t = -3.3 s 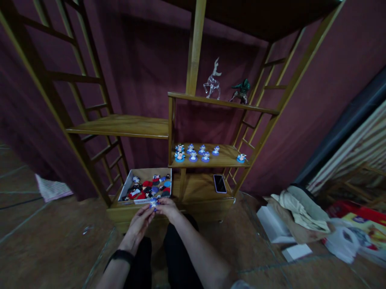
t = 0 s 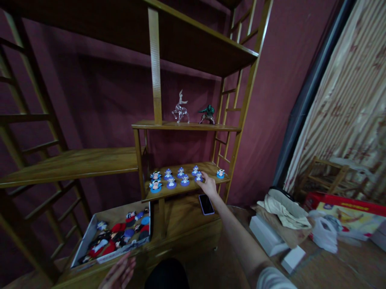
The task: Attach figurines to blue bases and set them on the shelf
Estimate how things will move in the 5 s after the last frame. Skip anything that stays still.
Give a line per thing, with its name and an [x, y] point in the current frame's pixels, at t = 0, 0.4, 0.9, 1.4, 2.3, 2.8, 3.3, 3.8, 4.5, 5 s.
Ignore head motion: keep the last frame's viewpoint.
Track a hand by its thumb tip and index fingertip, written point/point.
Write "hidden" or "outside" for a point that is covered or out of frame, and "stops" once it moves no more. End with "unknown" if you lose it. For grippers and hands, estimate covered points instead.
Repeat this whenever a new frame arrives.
left hand: [128, 266]/[129, 256] [129, 264]/[130, 254] [129, 266]/[128, 254] [129, 266]/[129, 254] [128, 267]/[128, 255] [125, 270]/[125, 259] [91, 263]/[88, 259] [87, 240]/[82, 238] [83, 238]/[78, 234] [78, 238]/[75, 233]
right hand: [198, 181]/[200, 173] [198, 181]/[200, 173] [198, 181]/[201, 174] [199, 181]/[201, 173] [199, 182]/[201, 174] [201, 184]/[204, 175] [174, 228]/[177, 213] [139, 219]/[133, 218] [143, 213]/[140, 213] [143, 220]/[141, 223]

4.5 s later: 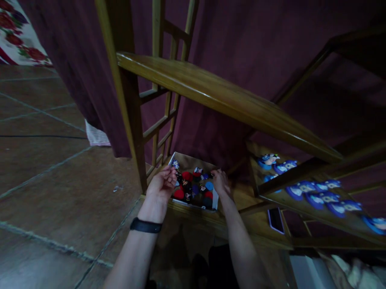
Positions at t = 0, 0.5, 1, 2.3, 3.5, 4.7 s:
round blue base: hidden hidden hidden [184, 176] [192, 174] [194, 173]
left hand: [172, 173]/[170, 167] [168, 170]/[167, 164] [171, 170]/[170, 164] [186, 177]/[186, 170] [189, 173]/[189, 171] [195, 173]/[194, 172]
right hand: [214, 176]/[210, 174] [211, 183]/[206, 182] [213, 182]/[209, 180] [210, 172]/[205, 169] [201, 172]/[201, 168] [201, 177]/[199, 170]

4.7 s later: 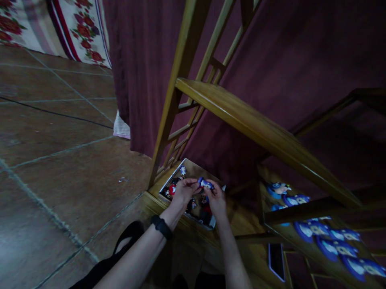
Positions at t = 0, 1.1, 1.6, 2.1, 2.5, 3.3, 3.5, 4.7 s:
left hand: [203, 182]/[201, 182] [200, 187]/[204, 185] [199, 188]/[203, 185] [196, 190]/[202, 187] [199, 189]/[205, 185] [203, 186]/[202, 183] stops

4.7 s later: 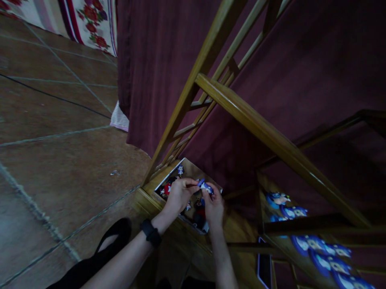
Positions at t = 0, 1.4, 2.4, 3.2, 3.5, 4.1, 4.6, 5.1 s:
round blue base: [201, 185] [199, 187] [201, 192] [205, 195] [198, 194] [202, 191] stops
purple and white figurine: [207, 188] [199, 182] [204, 187] [207, 192] [200, 188] [204, 187] [199, 183] [201, 191]
left hand: [200, 187]/[202, 185] [195, 189]/[194, 184] [200, 191]/[199, 187] [208, 190]/[206, 189] [197, 189]/[197, 187] [200, 194]/[198, 187] [195, 191]/[195, 186] [202, 191]/[202, 179]
right hand: [206, 191]/[206, 184] [207, 191]/[205, 185] [207, 193]/[206, 189] [211, 195]/[211, 192] [205, 192]/[203, 189] [202, 193]/[200, 190] [208, 192]/[204, 189] [207, 189]/[205, 189]

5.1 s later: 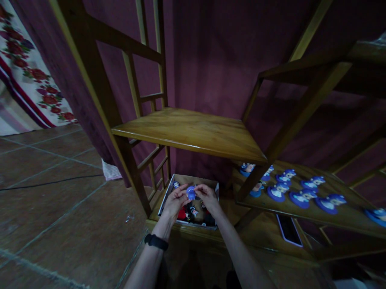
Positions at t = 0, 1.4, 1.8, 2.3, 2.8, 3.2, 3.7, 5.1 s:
round blue base: [191, 193] [189, 186] [192, 186] [192, 186] [192, 189] [191, 190] [190, 197] [196, 198]
purple and white figurine: [191, 196] [191, 191] [193, 189] [197, 189] [198, 190] [194, 191] [190, 191] [196, 192]
left hand: [191, 195]/[188, 186] [187, 187]/[187, 184] [190, 191]/[190, 185] [192, 191]/[191, 187] [192, 194]/[192, 190] [192, 193]/[191, 190] [188, 194]/[187, 193] [194, 198]/[192, 193]
right hand: [195, 191]/[194, 192] [200, 187]/[198, 185] [194, 189]/[195, 187] [194, 191]/[194, 188] [194, 192]/[195, 189] [193, 191]/[193, 190] [193, 195]/[192, 194] [199, 196]/[200, 194]

